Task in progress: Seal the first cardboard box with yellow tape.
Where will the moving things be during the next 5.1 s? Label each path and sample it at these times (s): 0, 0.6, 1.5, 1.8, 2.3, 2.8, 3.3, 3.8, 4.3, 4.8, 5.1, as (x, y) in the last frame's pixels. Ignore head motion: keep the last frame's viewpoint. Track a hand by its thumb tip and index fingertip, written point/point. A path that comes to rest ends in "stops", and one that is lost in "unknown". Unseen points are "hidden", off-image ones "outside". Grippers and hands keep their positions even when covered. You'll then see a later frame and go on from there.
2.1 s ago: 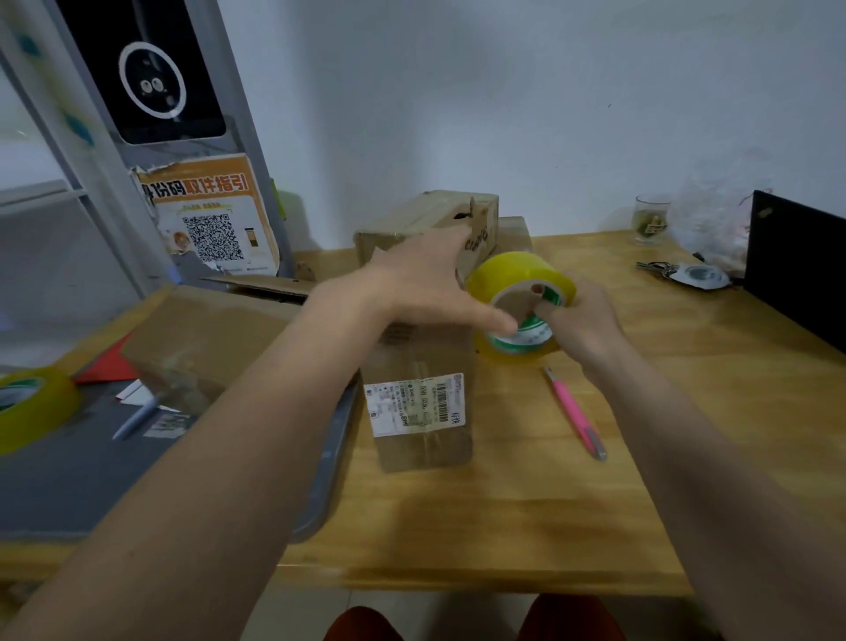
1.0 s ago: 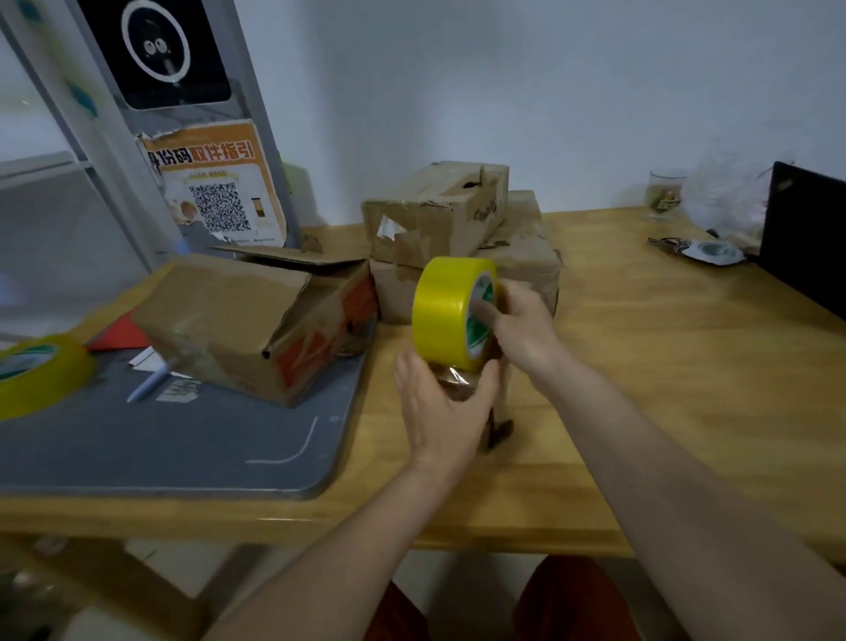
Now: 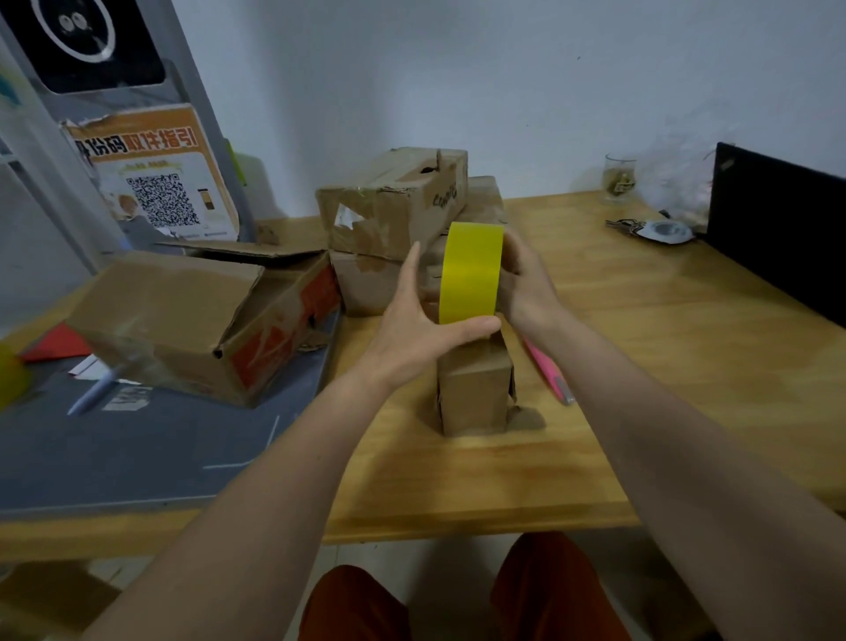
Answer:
yellow tape roll: (471, 275) (462, 275) (466, 273) (467, 274) (470, 274) (438, 270) (412, 285) (374, 277) (384, 304) (408, 295) (500, 330)
small cardboard box with white shipping label: (475, 370) (475, 370) (475, 370) (475, 370) (475, 370) (478, 345) (469, 343) (466, 335) (448, 369) stops
pink utility knife: (547, 369) (536, 353) (575, 341) (563, 338) (592, 380) (598, 392) stops
left hand: (503, 327)/(422, 243) (496, 304)/(439, 245) (497, 296)/(437, 238) (498, 297)/(437, 240) (513, 300)/(428, 231) (476, 287)/(408, 250) (446, 288)/(401, 267) (403, 276)/(376, 257) (412, 301)/(386, 285) (434, 296)/(429, 281) (487, 366)/(497, 333)
right hand: (466, 250)/(467, 240) (538, 354)/(545, 348) (538, 346)/(517, 336) (529, 344)/(506, 335) (573, 372)/(556, 353) (476, 377)/(466, 352) (450, 372)/(481, 313) (453, 416)/(467, 332) (489, 388)/(500, 358) (490, 345)/(487, 325) (487, 310)/(492, 307)

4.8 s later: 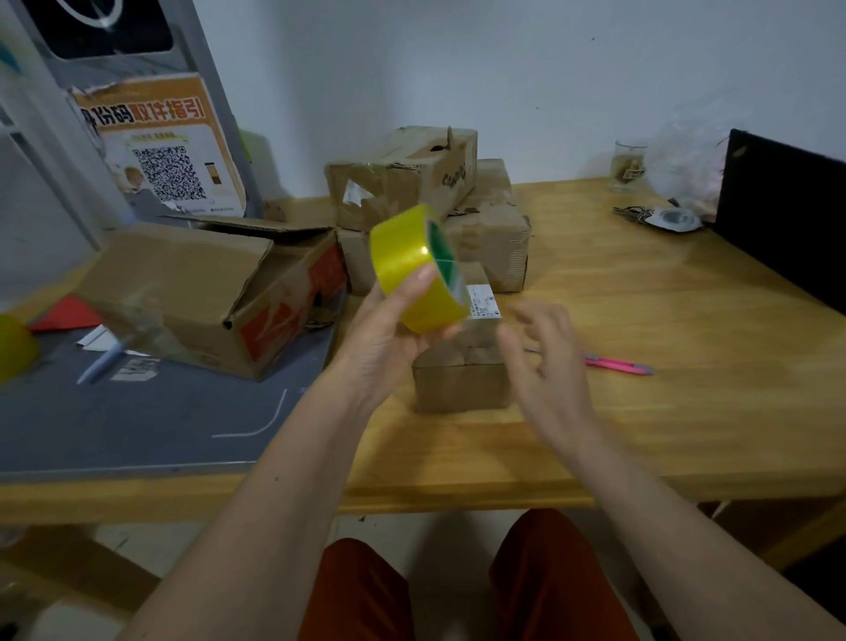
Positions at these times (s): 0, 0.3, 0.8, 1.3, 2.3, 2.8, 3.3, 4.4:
yellow tape roll: (419, 268) (511, 306) (533, 303) (590, 295) (563, 328) (554, 331) (551, 331) (524, 319)
small cardboard box with white shipping label: (461, 346) (461, 346) (461, 346) (461, 346) (461, 346) (462, 333) (453, 334) (440, 309)
left hand: (446, 269)/(439, 257) (501, 334)/(507, 309) (490, 353)/(499, 348) (476, 348)/(480, 343) (450, 318)/(439, 326) (436, 333)/(367, 273) (499, 380)/(478, 313) (479, 357)/(419, 295)
right hand: (499, 321)/(496, 302) (498, 286)/(501, 285) (539, 293)/(545, 280) (596, 287)/(607, 285) (581, 318)/(580, 296) (574, 318)/(572, 307) (569, 314)/(567, 306) (512, 336)/(510, 328)

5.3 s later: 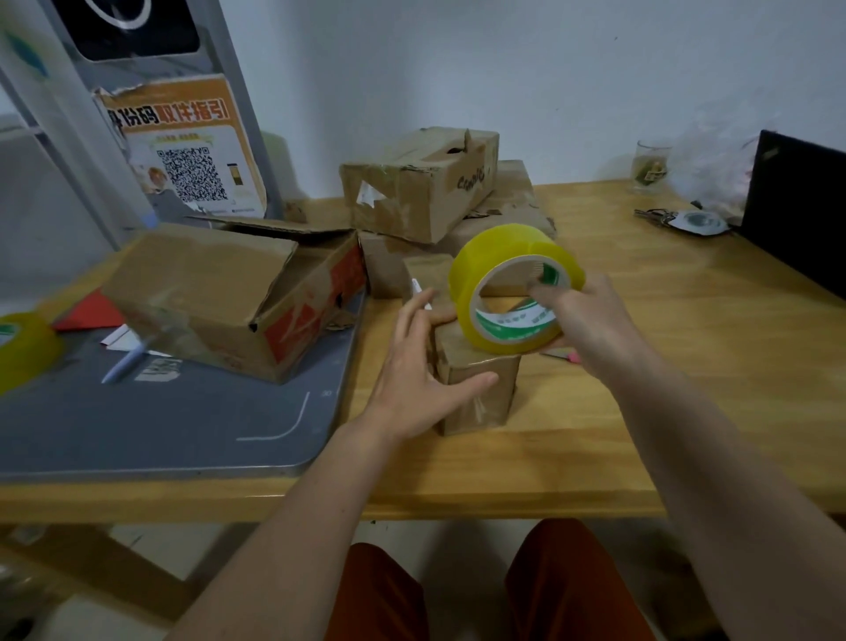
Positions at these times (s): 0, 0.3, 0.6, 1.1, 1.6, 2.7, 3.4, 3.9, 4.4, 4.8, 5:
yellow tape roll: (516, 289) (554, 289) (571, 303) (564, 317) (540, 327) (536, 277) (528, 316) (507, 321) (601, 319) (597, 344) (594, 347)
small cardboard box with white shipping label: (463, 354) (463, 343) (466, 345) (466, 347) (445, 344) (490, 349) (459, 349) (448, 349) (462, 347) stops
left hand: (492, 375)/(461, 311) (496, 380)/(462, 315) (493, 380)/(460, 316) (531, 380)/(474, 289) (508, 382)/(459, 282) (531, 364)/(477, 298) (491, 391)/(440, 352) (509, 389)/(464, 316) (508, 392)/(448, 309) (508, 393)/(448, 307) (536, 403)/(490, 298)
right hand: (527, 285)/(518, 281) (571, 290)/(558, 288) (586, 304)/(580, 305) (578, 320)/(570, 320) (533, 339)/(537, 329) (523, 299)/(530, 289) (532, 307)/(533, 306) (511, 323)/(511, 334) (609, 315)/(600, 307) (605, 336)/(605, 331) (608, 336)/(606, 334)

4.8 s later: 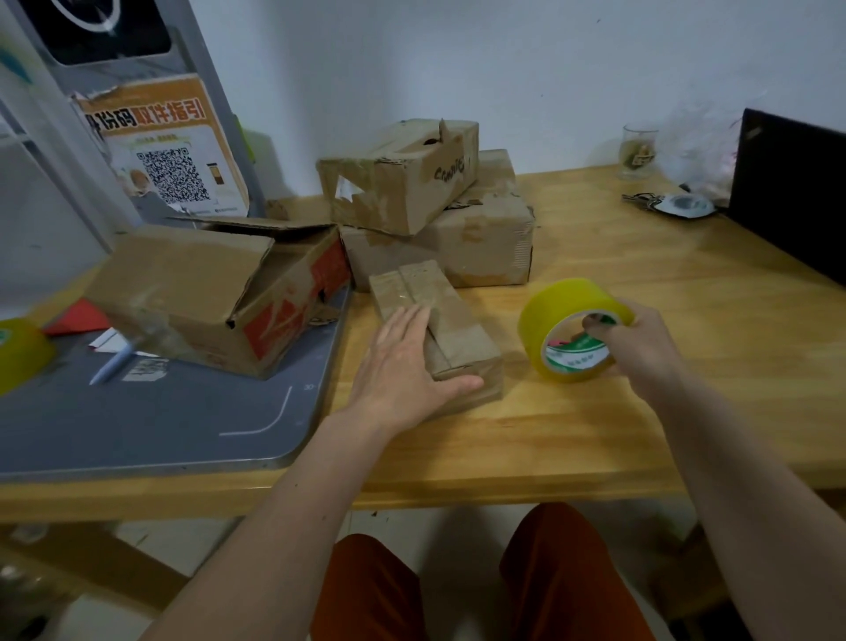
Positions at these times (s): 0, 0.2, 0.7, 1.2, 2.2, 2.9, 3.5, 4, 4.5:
yellow tape roll: (574, 329) (572, 332) (551, 334) (523, 279) (575, 303) (549, 290) (533, 279) (516, 272) (519, 273)
small cardboard box with white shipping label: (438, 334) (438, 333) (433, 326) (451, 337) (453, 338) (444, 383) (469, 399) stops
pink utility knife: (618, 357) (618, 357) (618, 357) (618, 357) (618, 357) (618, 357) (618, 357) (582, 345) (590, 326)
left hand: (483, 380)/(425, 298) (511, 389)/(466, 287) (507, 366)/(480, 316) (508, 352)/(453, 306) (536, 353)/(498, 282) (562, 333)/(514, 274) (560, 271)/(546, 270) (535, 266)/(532, 259) (538, 270)/(525, 261)
right hand: (582, 321)/(581, 315) (585, 321)/(583, 319) (561, 318)/(561, 325) (508, 295)/(512, 276) (571, 304)/(573, 300) (533, 285)/(530, 285) (562, 298)/(550, 278) (576, 350)/(573, 349) (577, 342)/(559, 335)

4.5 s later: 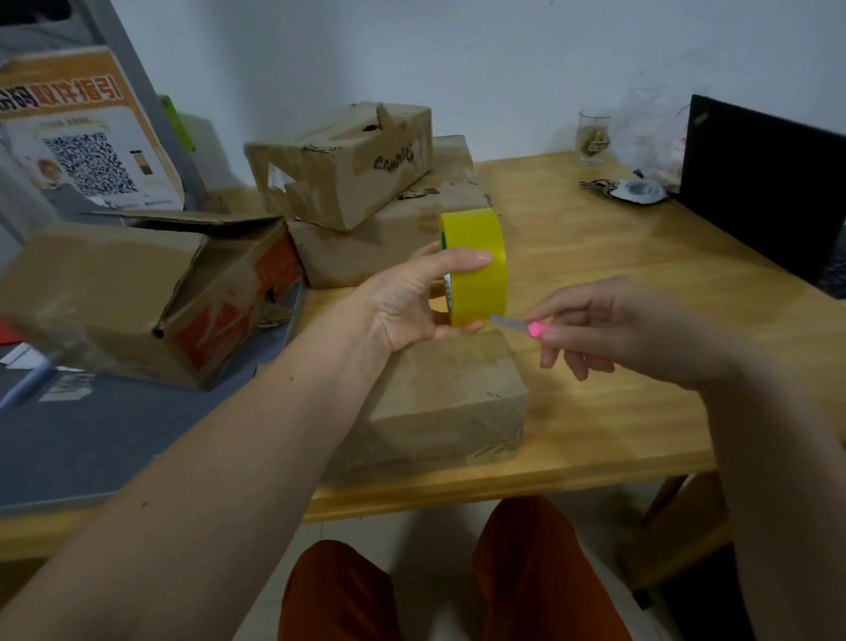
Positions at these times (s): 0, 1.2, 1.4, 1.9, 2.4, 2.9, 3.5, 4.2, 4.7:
yellow tape roll: (475, 267) (475, 266) (471, 262) (472, 261) (447, 260) (354, 196) (241, 260) (245, 299) (213, 273)
small cardboard box with white shipping label: (426, 403) (426, 403) (426, 403) (426, 403) (426, 403) (405, 336) (391, 360) (398, 358) (398, 346)
pink utility knife: (542, 329) (587, 306) (580, 312) (530, 346) (590, 366) stops
left hand: (494, 264)/(481, 253) (501, 276)/(461, 239) (492, 270)/(456, 236) (490, 267)/(461, 236) (480, 254)/(452, 242) (393, 194)/(335, 174) (268, 249)/(241, 237) (258, 298)/(244, 273) (219, 267)/(226, 247)
right hand: (535, 338)/(517, 331) (513, 312)/(505, 324) (506, 318)/(494, 327) (534, 344)/(518, 344) (456, 331)/(444, 330) (452, 380)/(454, 285) (441, 416)/(434, 331) (478, 328)/(477, 306) (474, 297)/(473, 302)

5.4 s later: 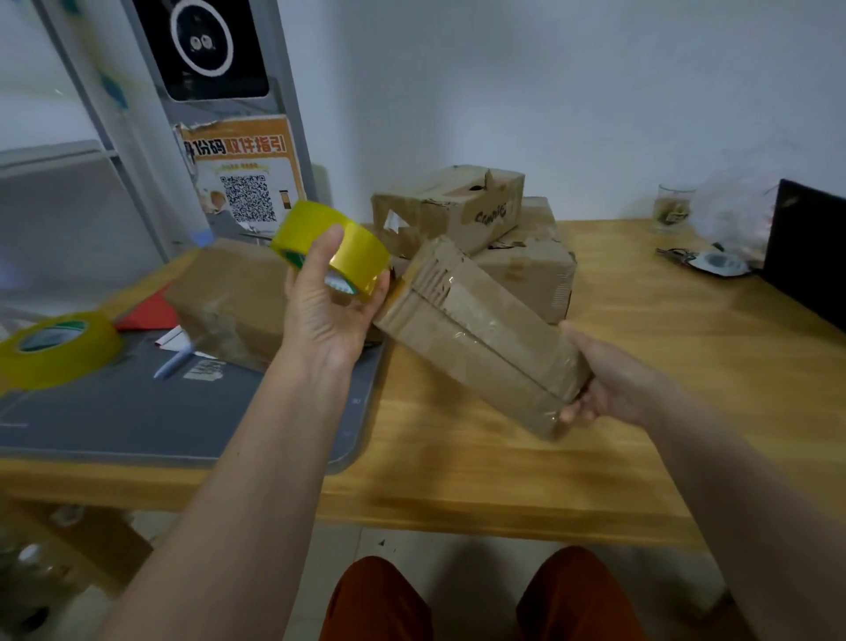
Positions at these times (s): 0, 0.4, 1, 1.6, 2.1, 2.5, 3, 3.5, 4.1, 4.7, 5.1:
yellow tape roll: (330, 250) (323, 278) (359, 372) (327, 324) (396, 315) (502, 338) (501, 330) (491, 342) (518, 371) (555, 379) (542, 379)
small cardboard box with white shipping label: (481, 337) (479, 353) (486, 381) (496, 383) (501, 404) stops
left hand: (347, 229)/(333, 241) (340, 246)/(307, 272) (384, 338)/(327, 375) (374, 313)/(272, 323) (416, 312)/(410, 291) (485, 354)/(488, 350) (464, 379)/(465, 377) (427, 363)/(439, 361) (412, 319)/(426, 327) (416, 357)/(431, 374) (424, 338)/(423, 366)
right hand: (559, 326)/(538, 366) (550, 346)/(526, 330) (470, 353)/(494, 306) (470, 421)/(427, 380) (508, 344)/(491, 343) (515, 320)/(508, 279) (533, 327)/(519, 260) (500, 342)/(505, 282) (523, 348)/(540, 319) (549, 346)/(544, 343) (543, 356)/(544, 315)

